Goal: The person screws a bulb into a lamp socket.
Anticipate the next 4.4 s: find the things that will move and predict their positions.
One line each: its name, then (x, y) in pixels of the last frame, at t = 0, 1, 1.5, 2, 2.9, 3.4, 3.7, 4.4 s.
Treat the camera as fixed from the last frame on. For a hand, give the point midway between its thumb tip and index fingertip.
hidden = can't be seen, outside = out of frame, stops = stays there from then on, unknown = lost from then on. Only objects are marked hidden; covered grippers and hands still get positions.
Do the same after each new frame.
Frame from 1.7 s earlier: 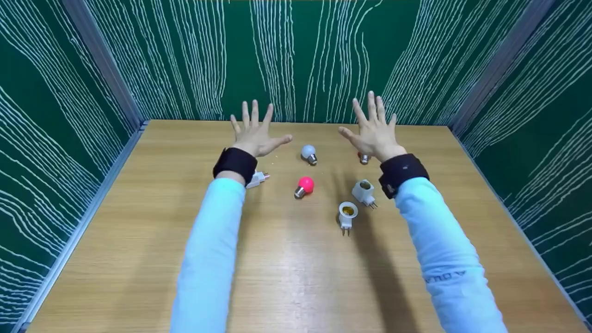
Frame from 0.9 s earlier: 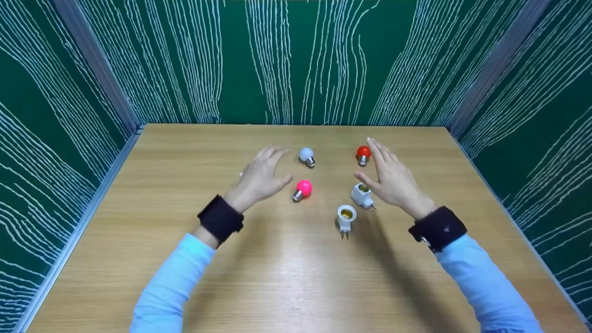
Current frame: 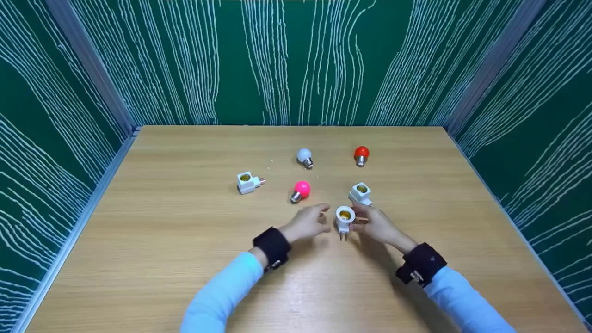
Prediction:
round white plug-in lamp socket: (344, 220) (337, 220) (328, 230) (326, 230) (324, 223) (322, 220) (321, 220) (307, 217)
left hand: (342, 215) (350, 214) (340, 224) (338, 223) (333, 226) (327, 219) (325, 218) (312, 216)
right hand: (361, 213) (350, 216) (345, 220) (342, 226) (341, 220) (340, 218) (337, 218) (330, 204)

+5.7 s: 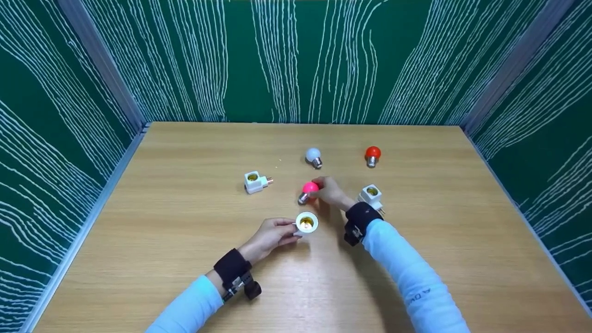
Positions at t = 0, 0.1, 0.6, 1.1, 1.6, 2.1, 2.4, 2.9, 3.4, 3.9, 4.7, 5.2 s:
round white plug-in lamp socket: (306, 224) (307, 223) (308, 220) (313, 214) (316, 217) (316, 219) (316, 220) stops
pink light bulb: (309, 191) (310, 192) (317, 187) (321, 190) (321, 202) (320, 205) stops
left hand: (310, 224) (311, 224) (312, 221) (317, 213) (323, 212) (324, 214) stops
right hand: (321, 190) (321, 190) (329, 184) (332, 188) (331, 198) (330, 203) (330, 198) (332, 200) stops

